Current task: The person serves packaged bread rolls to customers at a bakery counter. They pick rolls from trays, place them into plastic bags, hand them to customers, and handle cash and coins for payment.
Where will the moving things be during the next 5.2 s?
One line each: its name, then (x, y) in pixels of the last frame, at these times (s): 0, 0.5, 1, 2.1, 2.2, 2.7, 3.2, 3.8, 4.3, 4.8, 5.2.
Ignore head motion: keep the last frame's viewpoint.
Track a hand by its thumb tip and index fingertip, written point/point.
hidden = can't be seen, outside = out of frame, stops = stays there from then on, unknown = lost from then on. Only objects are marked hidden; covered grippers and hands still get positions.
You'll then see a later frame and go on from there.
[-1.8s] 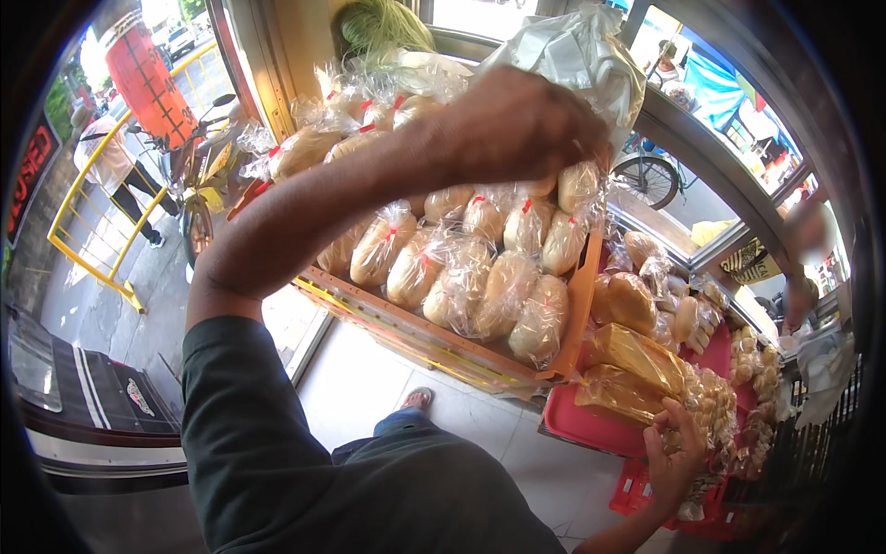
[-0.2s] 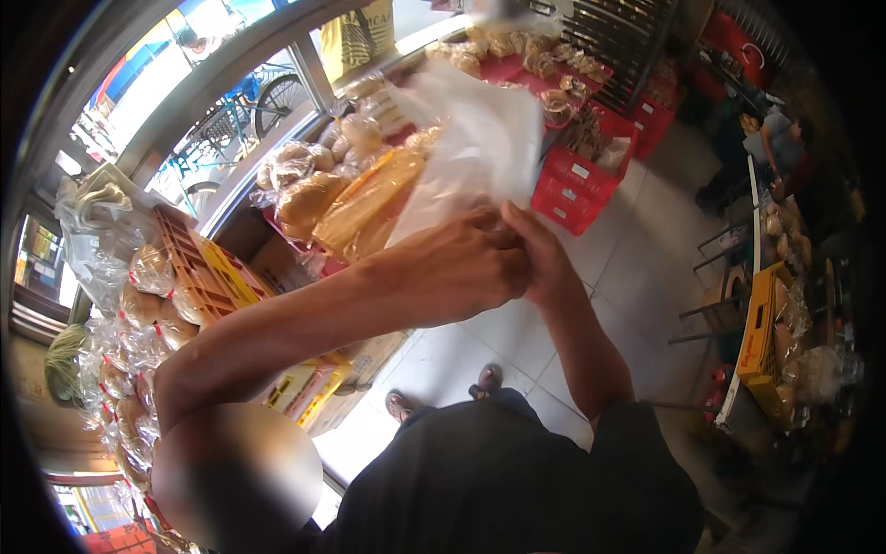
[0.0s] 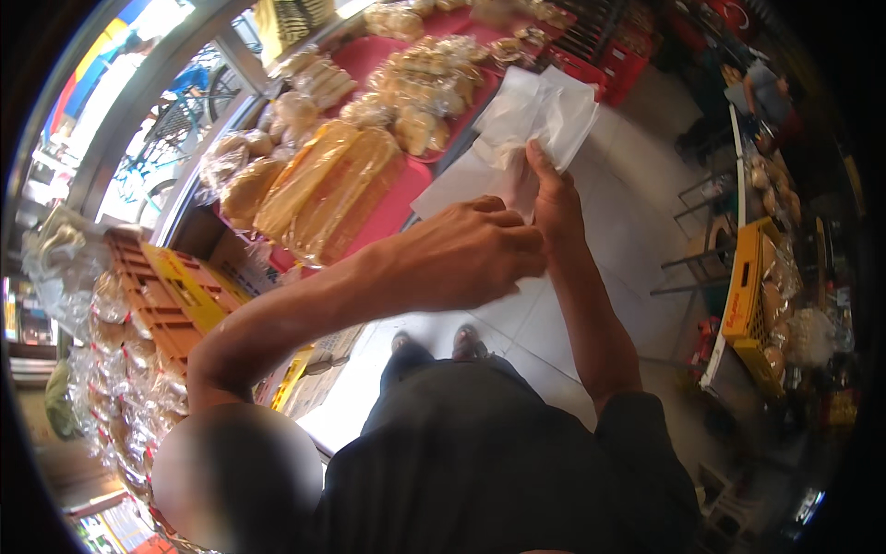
white plastic bag: (515, 138) (567, 135) (548, 92) (500, 44) (497, 44) (484, 65) (474, 104) (471, 120) (453, 109) (441, 117) (395, 123)
wrapped oval bun: hidden hidden hidden (431, 41) (431, 41) (431, 41) (431, 41) (425, 59) (433, 49) (435, 33) (435, 33)
left hand: (518, 292)/(539, 270) (568, 83)/(566, 71) (536, 69)/(531, 72) (507, 47)/(500, 54) (503, 43)/(495, 51) (466, 49)/(467, 53) (474, 116)/(468, 112) (486, 123)/(464, 114) (469, 110)/(445, 100) (460, 107)/(437, 101) (432, 86)/(397, 101)
right hand: (540, 133)/(512, 143) (559, 136)/(550, 143) (556, 68)/(552, 76) (519, 55)/(511, 53) (513, 58)/(507, 56) (497, 57)/(498, 59) (426, 82)/(405, 61) (418, 64)/(416, 54) (421, 41)/(421, 38) (419, 69)/(404, 63) (422, 61)/(405, 54)

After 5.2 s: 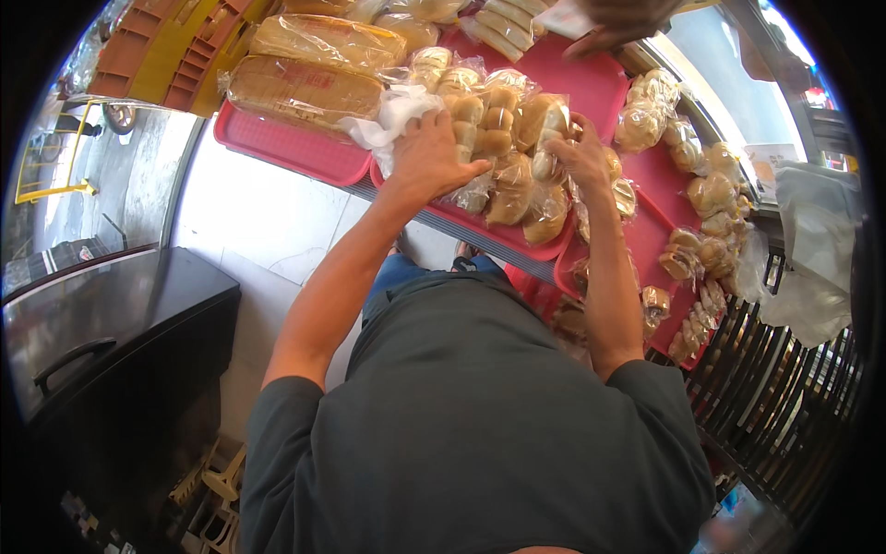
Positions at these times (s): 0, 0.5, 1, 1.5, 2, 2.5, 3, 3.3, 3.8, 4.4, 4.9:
white plastic bag: (390, 122) (379, 106) (474, 121) (480, 130) (504, 112) (560, 83) (611, 142) (631, 165) (636, 183) (650, 246) (539, 360)
clear pack of small rolls: (550, 145) (562, 157) (567, 141) (568, 157) (549, 179) (592, 167) (597, 183) (633, 186) (646, 200) (579, 311) (521, 384)
clear pack of small rolls: (461, 125) (451, 107) hidden hidden hidden hidden (475, 110) stops
left hand: (478, 162)/(444, 115) (460, 113)/(432, 98) (550, 176)/(539, 123) (555, 172)/(539, 159) (523, 135)/(571, 126) (487, 110)/(502, 81) (581, 165)/(588, 148) (589, 188)/(587, 178) (587, 176)/(590, 159) (642, 258)/(659, 253) (528, 347)/(531, 348)
right hand: (546, 144)/(570, 119) (572, 143)/(557, 132) (551, 138)/(557, 127) (565, 147)/(571, 136) (535, 211)/(529, 149) (607, 144)/(588, 120) (605, 166)/(614, 147) (642, 185)/(648, 173) (633, 201)/(655, 190) (611, 243)/(639, 242) (511, 352)/(519, 335)

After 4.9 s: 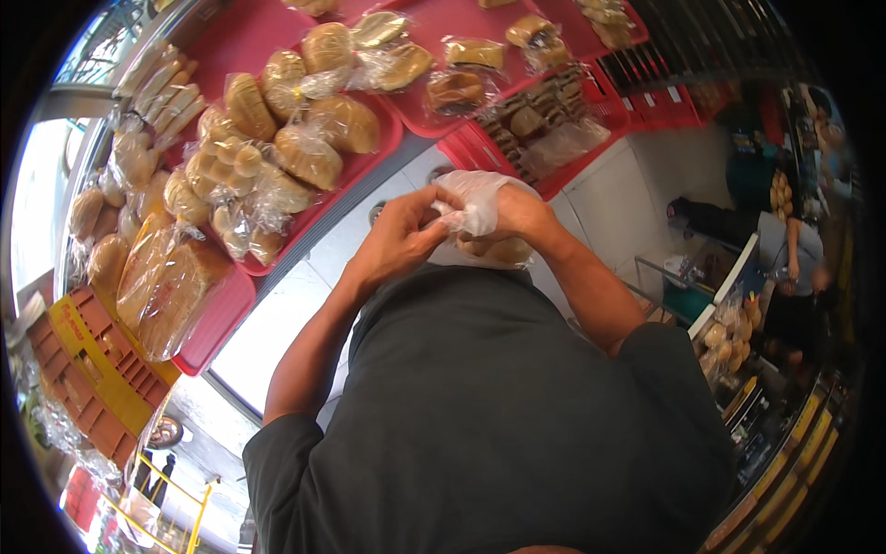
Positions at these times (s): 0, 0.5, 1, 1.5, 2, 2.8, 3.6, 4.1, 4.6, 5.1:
white plastic bag: (482, 211) (574, 239) (579, 239) (547, 216) (515, 227) (522, 201) (520, 199) (515, 207) (518, 205) (520, 201)
clear pack of small rolls: (496, 245) (575, 257) (559, 234) (542, 211) (514, 222) (521, 193) (521, 189) (514, 197) (514, 193) (519, 192)
wrapped filled bread slice: (526, 120) (526, 120) (526, 120) (526, 120) (513, 126) (529, 162) (523, 198) (518, 206) (519, 205) (522, 200)
wrapped pale filled pastry: hidden hidden hidden hidden (484, 107) (484, 107) (484, 107) (484, 107) (493, 115) (514, 114)
left hand: (448, 221)/(457, 216) (600, 280)/(596, 273) (608, 259)/(608, 253) (573, 243)/(566, 231) (534, 250)/(525, 244) (544, 212)/(523, 210) (534, 219)/(518, 217) (529, 227)/(510, 227) (527, 230)/(511, 226) (532, 224)/(513, 221)
right hand: (457, 234)/(449, 213) (543, 262)/(529, 241) (560, 256)/(549, 245) (561, 219)/(549, 217) (526, 123)/(516, 118) (541, 167)/(519, 152) (490, 119)/(483, 110) (488, 131)/(476, 113) (486, 133)/(484, 125) (517, 122)/(506, 116)

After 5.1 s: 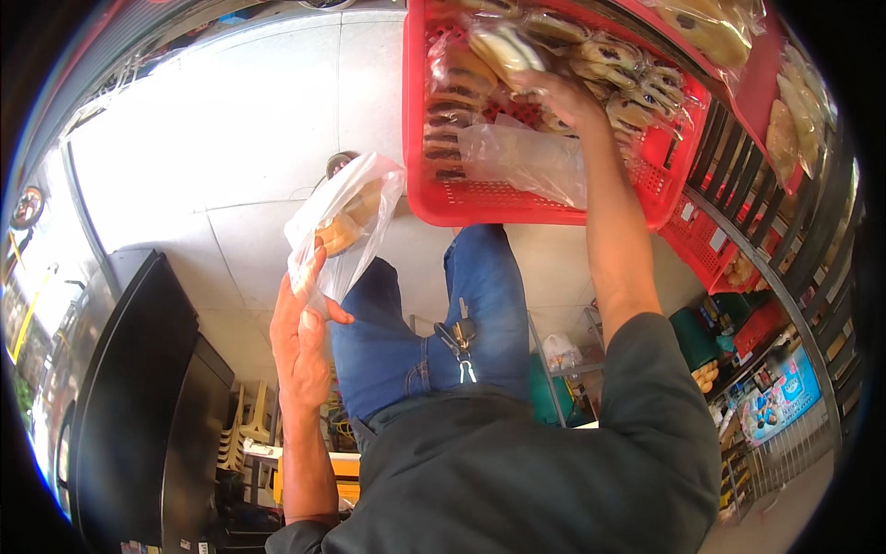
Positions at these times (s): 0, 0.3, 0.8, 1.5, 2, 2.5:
white plastic bag: (343, 226) (344, 229) (349, 272) (337, 263) (330, 281) (326, 311)
clear pack of small rolls: (360, 206) (355, 212) (356, 215) (357, 218) (343, 240) (338, 271)
wrapped filled bread slice: (336, 235) (322, 271) hidden hidden hidden hidden
wrapped pale filled pastry: (505, 53) (505, 115) (367, 271) (332, 288) (318, 314) (308, 380)
wrapped filled bread slice: hidden hidden (441, 160) (441, 160) (451, 158) (445, 195)
left hand: (303, 313)/(315, 247) (298, 303)/(323, 238) (425, 342)/(393, 253) (267, 399)/(281, 277) (276, 378)/(284, 284) (279, 400)/(295, 308)
right hand: (512, 78)/(510, 61) (548, 137)/(511, 107) (383, 264)/(352, 241) (470, 136)/(470, 120) (466, 134)/(474, 112) (474, 134)/(476, 130)

